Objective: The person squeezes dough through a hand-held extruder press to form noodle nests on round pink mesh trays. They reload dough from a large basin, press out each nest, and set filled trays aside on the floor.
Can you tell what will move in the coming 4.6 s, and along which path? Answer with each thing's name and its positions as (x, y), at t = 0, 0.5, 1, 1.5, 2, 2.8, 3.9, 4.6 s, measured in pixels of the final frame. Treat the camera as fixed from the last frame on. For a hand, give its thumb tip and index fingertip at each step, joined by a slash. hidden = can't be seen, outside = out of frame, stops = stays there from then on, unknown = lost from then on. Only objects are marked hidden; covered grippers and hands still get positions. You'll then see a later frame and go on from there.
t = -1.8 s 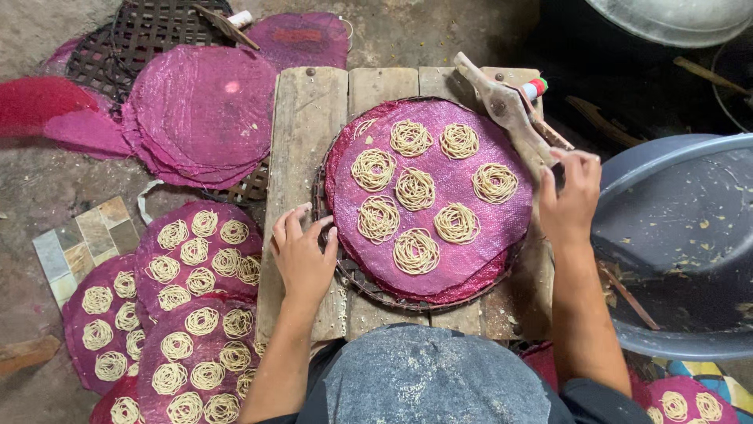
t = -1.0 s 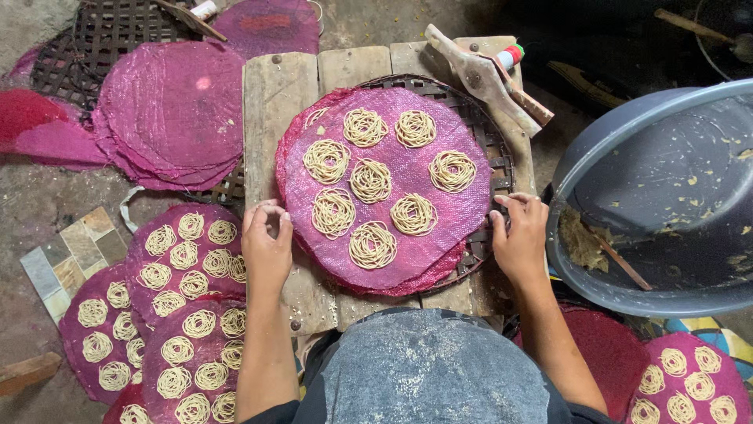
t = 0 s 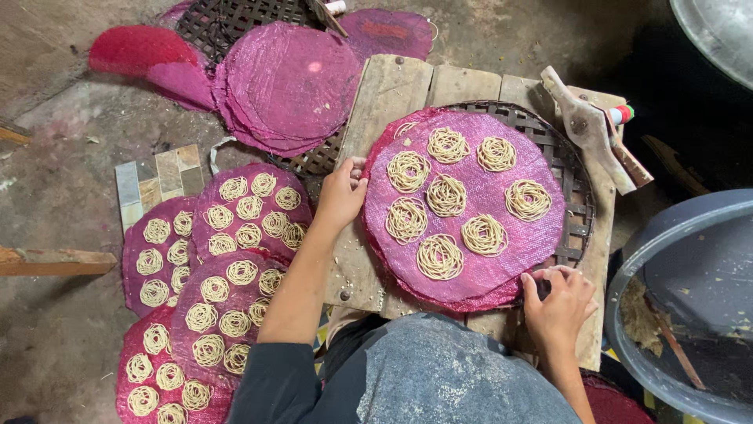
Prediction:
round woven bamboo tray: (485, 206) (485, 208) (460, 211) (435, 170) outside outside outside (569, 334)
stack of pink mesh sheets with noodle nests: (461, 210) (454, 216) (414, 212) (389, 151) (651, 179) outside outside outside
left hand: (366, 181)/(365, 163) (363, 190)/(357, 177) (329, 169)/(336, 161) (334, 150)/(332, 139) (363, 188)/(361, 175) (362, 184)/(363, 172) (363, 188)/(365, 174) (376, 176)/(378, 157)
right hand: (524, 279)/(535, 277) (582, 272)/(598, 255) (532, 266)/(524, 248) (514, 271)/(511, 243) outside outside outside unknown

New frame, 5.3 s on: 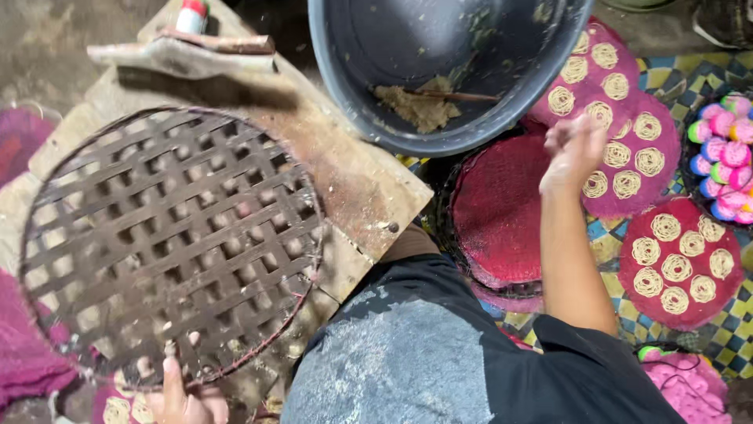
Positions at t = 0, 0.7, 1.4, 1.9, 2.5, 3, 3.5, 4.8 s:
wooden hand-held noodle press: (182, 52) (182, 52) (182, 52) (182, 52) (184, 49) (229, 346) (298, 365) (220, 252)
round woven bamboo tray: (173, 247) (180, 238) (164, 279) stops
round crimson mesh sheet: (500, 212) (549, 169) (156, 224) (189, 263) (187, 256) stops
left hand: (172, 367)/(150, 351) (291, 294)/(279, 268) (203, 322)/(165, 304) (187, 321)/(123, 317) (191, 312)/(127, 321) (287, 298)/(262, 258) (301, 318)/(306, 291) (274, 266)/(268, 252)
right hand: (573, 124)/(583, 114) (558, 150)/(555, 170) (280, 85)/(241, 112) (291, 167)/(270, 112) (252, 62)/(218, 10) (323, 264)/(269, 239) (386, 300)/(392, 266) (281, 164)/(258, 164)

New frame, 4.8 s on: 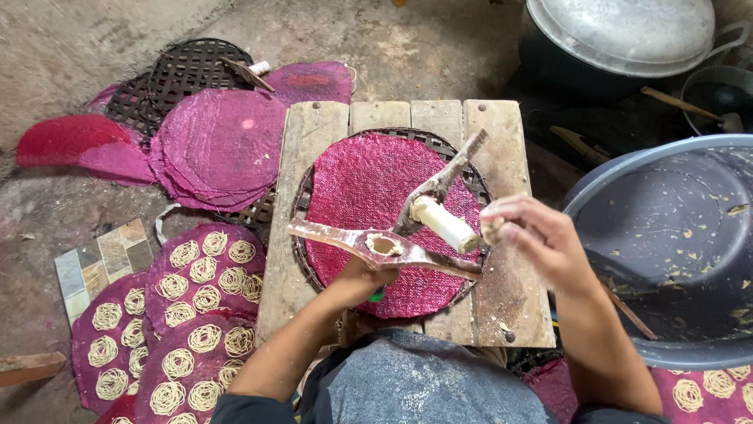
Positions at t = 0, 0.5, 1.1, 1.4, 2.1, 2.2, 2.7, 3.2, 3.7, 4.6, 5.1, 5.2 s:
wooden hand-held noodle press: (398, 236) (381, 234) (396, 242) (395, 238) (399, 226) (400, 227) (400, 225) (408, 225) (417, 220) (429, 204) (447, 217) (442, 216)
thin wooden dough spatula: (628, 312) (628, 312) (628, 312) (628, 312) (628, 312) (628, 312) (628, 312) (628, 312) (628, 312) (595, 304) (574, 298) (572, 296)
left hand: (397, 275)/(401, 263) (392, 264)/(388, 250) (414, 263)/(406, 231) (414, 263)/(410, 229) (411, 249)/(381, 194) (409, 245)/(380, 193) (411, 245)/(390, 197) (416, 240)/(387, 191) (411, 229)/(392, 185) (416, 239)/(415, 232) (433, 254)/(435, 244) (430, 254)/(432, 245)
right hand: (502, 230)/(489, 218) (456, 252)/(453, 236) (427, 211)/(429, 190) (414, 221)/(414, 208) (421, 265)/(411, 251) (416, 262)/(407, 249) (423, 255)/(414, 223) (440, 250)/(415, 245) (442, 265)/(413, 232) (606, 321)/(610, 301) (582, 320)/(580, 303) (579, 317)/(577, 298)

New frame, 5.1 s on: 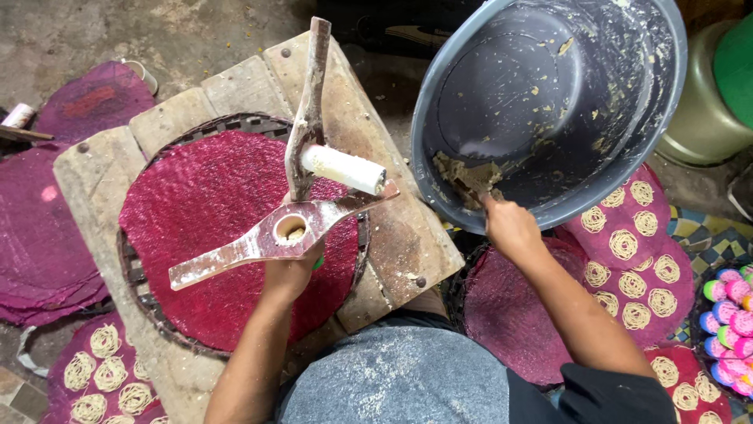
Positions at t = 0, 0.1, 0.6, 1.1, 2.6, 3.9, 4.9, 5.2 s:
wooden hand-held noodle press: (294, 210) (288, 213) (252, 226) (263, 226) (266, 257) (239, 234) (313, 311) (316, 303)
thin wooden dough spatula: (476, 192) (474, 191) (500, 204) (494, 197) (301, 256) (401, 168) (408, 257) (411, 292)
left hand: (321, 236)/(318, 226) (318, 239)/(315, 229) (284, 249)/(281, 244) (293, 247)/(290, 244) (294, 272)/(279, 249) (267, 253)/(238, 233) (335, 319)/(323, 289) (344, 315)/(338, 290)
right hand: (489, 211)/(482, 195) (485, 209)/(477, 193) (518, 210)/(510, 199) (509, 222)/(496, 201) (367, 242)/(311, 233) (389, 224)/(346, 202) (335, 335)/(307, 309) (323, 327)/(267, 296)

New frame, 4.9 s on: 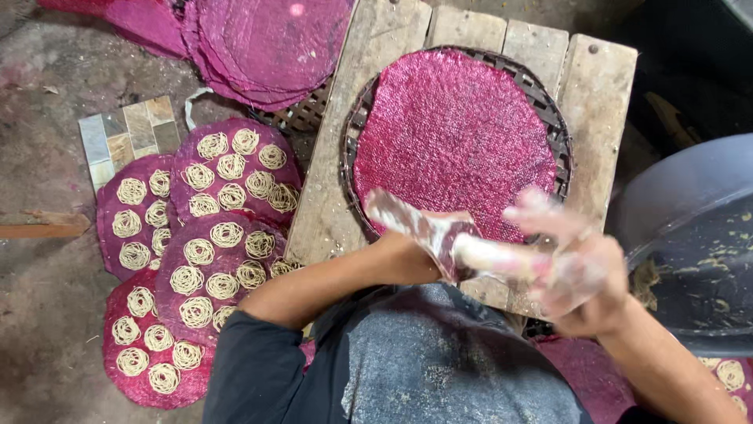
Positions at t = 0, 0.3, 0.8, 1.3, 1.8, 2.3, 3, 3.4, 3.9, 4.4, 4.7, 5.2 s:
wooden hand-held noodle press: (488, 257) (478, 252) (565, 200) (493, 200) (478, 178) (472, 169) (492, 161) (504, 149) (474, 112) (466, 104) (485, 94) (492, 85)
round woven bamboo tray: (455, 159) (455, 159) (458, 160) (495, 161) stops
thin wooden dough spatula: (633, 302) (629, 320) stops
left hand: (462, 275)/(473, 246) (466, 278)/(479, 257) (386, 122)/(372, 78) (396, 102)/(453, 73) (380, 82)/(394, 89) (375, 71)/(392, 82) (419, 121)/(434, 138) (411, 167)/(418, 128) (371, 26)/(401, 42) (363, 23)/(396, 36) (380, 25)/(409, 34) (425, 85)/(434, 82)
right hand: (547, 289)/(567, 255) (489, 273)/(500, 218) (561, 289)/(539, 241) (574, 231)/(499, 250) (531, 203)/(527, 218) (514, 193)/(512, 218) (528, 183)/(513, 190) (541, 175)/(514, 188) (511, 133)/(510, 160) (501, 118)/(499, 150) (516, 111)/(521, 133) (524, 105)/(516, 105)

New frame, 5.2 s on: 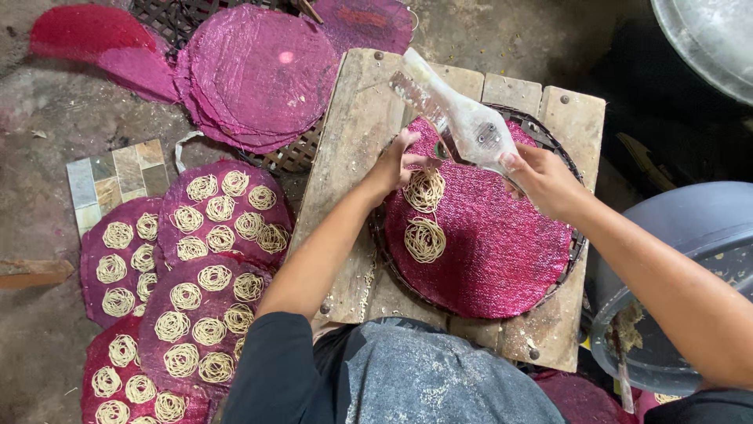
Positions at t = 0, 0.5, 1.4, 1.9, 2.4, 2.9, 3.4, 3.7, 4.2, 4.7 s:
wooden hand-held noodle press: (475, 133) (482, 127) (484, 102) (486, 91) (531, 119) (587, 190) (584, 201) (517, 190) (480, 189) (490, 189)
left hand: (411, 133)/(420, 127) (387, 43)/(411, 65) (395, 36)/(416, 48) (428, 73)/(453, 95) (414, 153)/(415, 142) (412, 134)/(420, 121) (405, 161)/(414, 141) (450, 125)/(463, 105) (417, 109)/(420, 133) (425, 111)/(425, 131)
right hand: (506, 154)/(499, 150) (519, 140)/(510, 166) (511, 115)/(519, 123) (516, 106)/(513, 113) (568, 163)/(525, 161) (616, 242)/(558, 209) (608, 255)/(566, 215) (561, 217)/(529, 240) (514, 201)/(505, 212) (525, 197)/(520, 204)

